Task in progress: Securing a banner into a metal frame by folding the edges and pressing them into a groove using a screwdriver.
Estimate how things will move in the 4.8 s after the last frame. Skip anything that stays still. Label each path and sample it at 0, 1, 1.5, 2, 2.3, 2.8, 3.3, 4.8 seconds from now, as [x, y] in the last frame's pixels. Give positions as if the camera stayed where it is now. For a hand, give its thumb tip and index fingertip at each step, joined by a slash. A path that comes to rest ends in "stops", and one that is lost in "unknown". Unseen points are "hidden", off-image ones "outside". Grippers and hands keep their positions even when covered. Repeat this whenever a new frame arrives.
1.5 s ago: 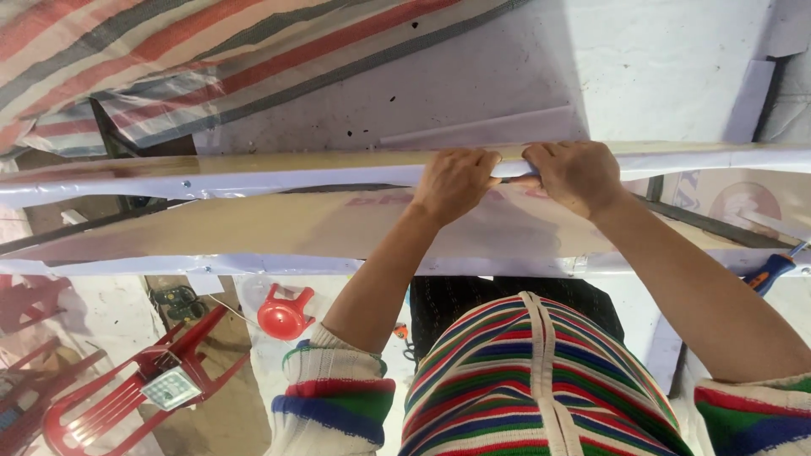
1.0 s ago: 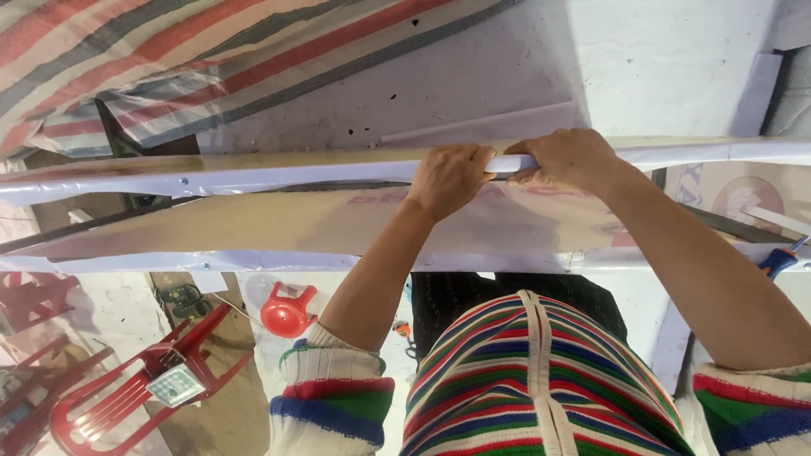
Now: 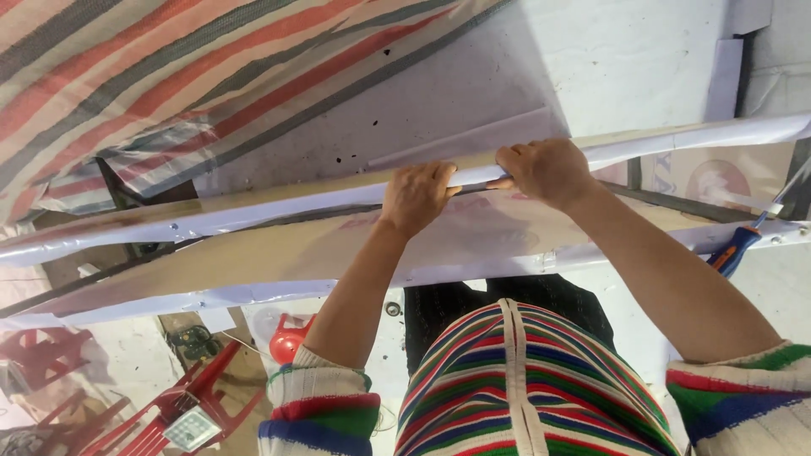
metal frame wrapped in a banner: [412, 234] [462, 220] [463, 219] [467, 214] [465, 213] [480, 210] [470, 224] [552, 229]
blue-handled screwdriver: [750, 231] [750, 231] [750, 231] [750, 231] [750, 231] [750, 231] [768, 238] [554, 235]
left hand: [458, 187]/[448, 174] [460, 187]/[442, 177] [457, 186]/[443, 171] [548, 166]/[539, 149] [538, 173]/[530, 153] [534, 176]/[535, 150] [524, 258]/[529, 229] [682, 251]/[696, 240]
right hand: [500, 186]/[517, 167] [636, 148]/[630, 127] [609, 159]/[644, 140] [604, 164]/[627, 139] [580, 170]/[593, 144] [562, 168]/[588, 139] [732, 232]/[792, 208] outside

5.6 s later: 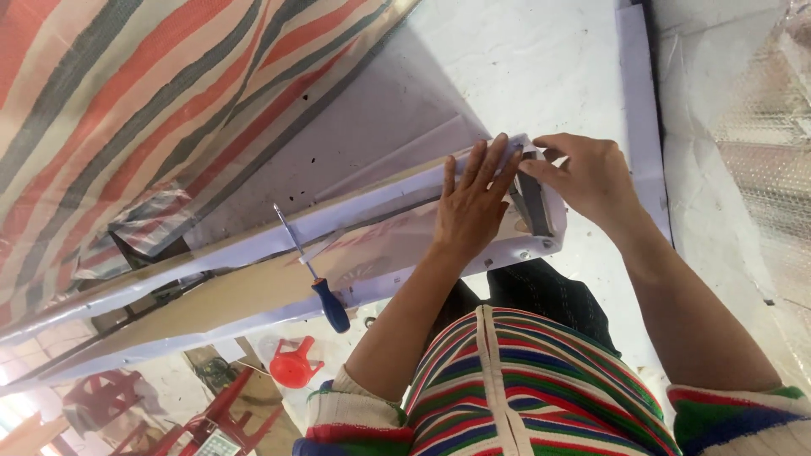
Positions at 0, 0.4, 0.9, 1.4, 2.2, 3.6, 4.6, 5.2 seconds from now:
left hand: [500, 202]/[518, 154] [495, 194]/[519, 156] [503, 209]/[527, 169] [507, 201]/[527, 174] [512, 156]/[500, 164] [527, 252]/[544, 236] [543, 218]/[535, 213] [541, 218]/[537, 215]
right hand: [525, 152]/[540, 142] [539, 142]/[546, 151] [536, 143]/[542, 152] [530, 150]/[535, 151] [521, 179]/[517, 166] [562, 240]/[562, 238] [555, 248]/[564, 235] [556, 238]/[557, 223]

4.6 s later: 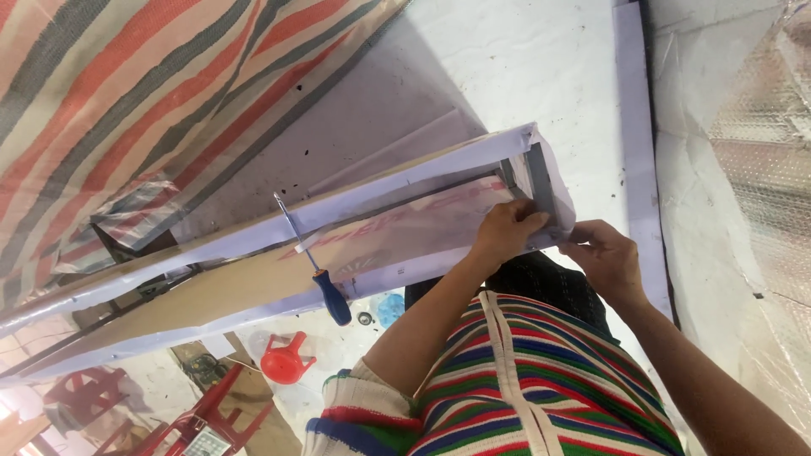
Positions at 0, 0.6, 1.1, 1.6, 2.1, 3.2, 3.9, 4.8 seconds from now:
metal frame wrapped in a banner: [323, 248] [319, 250] [316, 245] [315, 248] [307, 254] [308, 257] [302, 253] [303, 251]
left hand: [549, 212]/[539, 208] [547, 212]/[542, 210] [546, 214]/[538, 216] [545, 217]/[537, 218] [542, 221]/[538, 212] [534, 223]/[522, 207] [534, 224]/[532, 209] [531, 207]/[524, 204]
right hand: [560, 243]/[569, 229] [561, 233]/[563, 217] [564, 245]/[560, 240] [550, 249]/[575, 218] [562, 133]/[549, 109] [538, 146]/[533, 121] [558, 214]/[572, 230] [552, 228]/[547, 231]

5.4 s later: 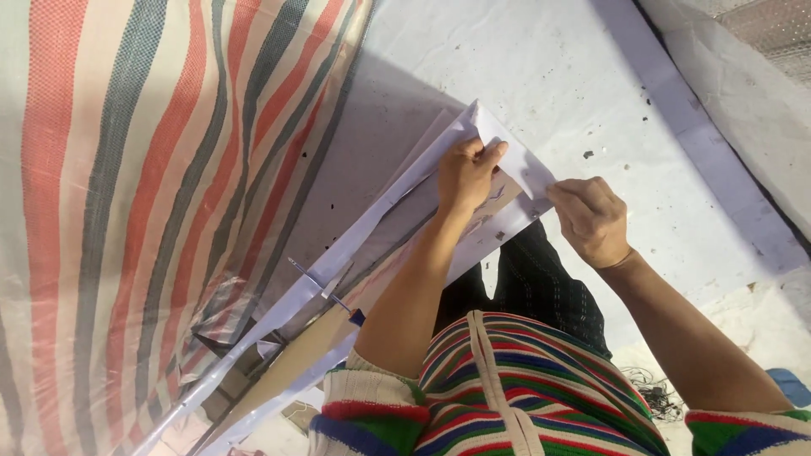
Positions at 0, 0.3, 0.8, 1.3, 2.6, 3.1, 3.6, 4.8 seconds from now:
left hand: [509, 149]/[500, 163] [504, 150]/[501, 159] [536, 180]/[525, 199] [524, 183]/[513, 197] [527, 174]/[519, 198] [528, 178]/[524, 188] [531, 206]/[531, 192] [549, 207]/[541, 209]
right hand: [555, 188]/[551, 193] [546, 197]/[541, 190] [550, 195]/[547, 183] [552, 172]/[522, 156] [537, 207]/[552, 188] [545, 215]/[543, 187] [547, 205]/[542, 184] [548, 204]/[548, 192]

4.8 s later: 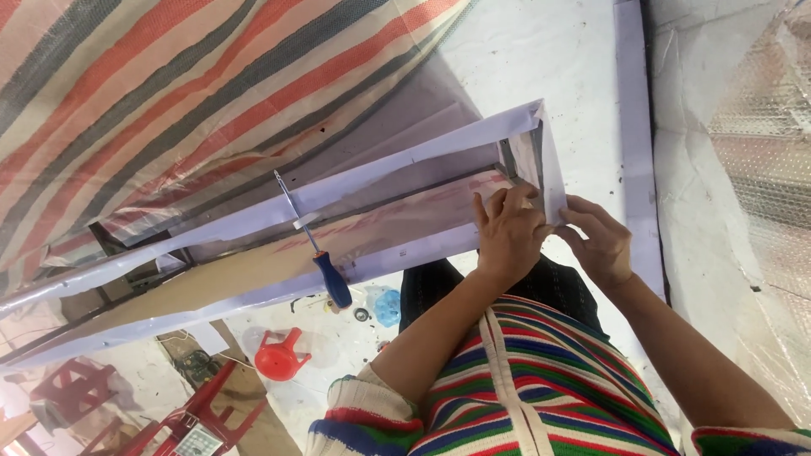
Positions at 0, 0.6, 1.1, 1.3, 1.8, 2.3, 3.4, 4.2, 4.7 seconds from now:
left hand: [550, 227]/[543, 226] [544, 226]/[539, 229] [539, 232]/[533, 234] [521, 228]/[522, 224] [514, 212]/[526, 205] [525, 210]/[525, 207] [551, 218]/[537, 211] [537, 204]/[526, 202] [531, 201]/[521, 200]
right hand: [552, 224]/[559, 213] [552, 222]/[559, 212] [547, 225]/[552, 218] [546, 221]/[549, 216] [542, 228]/[549, 215] [548, 224]/[548, 221] [546, 216]/[546, 217] [548, 224]/[555, 227] [542, 213]/[530, 222]

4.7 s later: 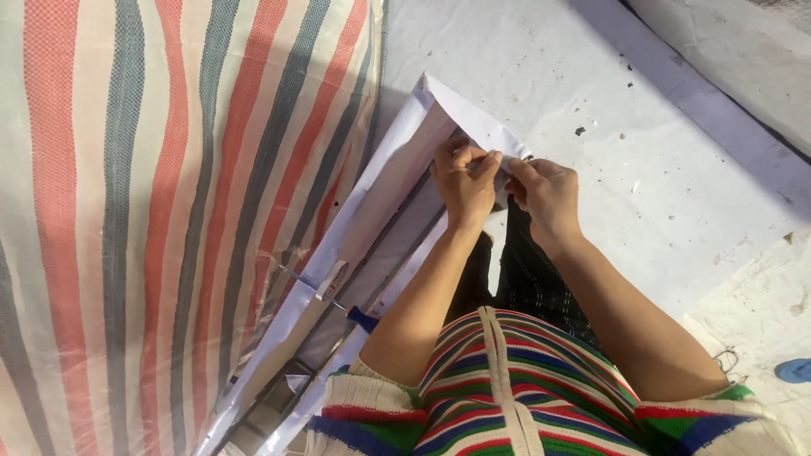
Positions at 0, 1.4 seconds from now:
right hand: [512, 161]/[508, 176] [520, 154]/[522, 153]

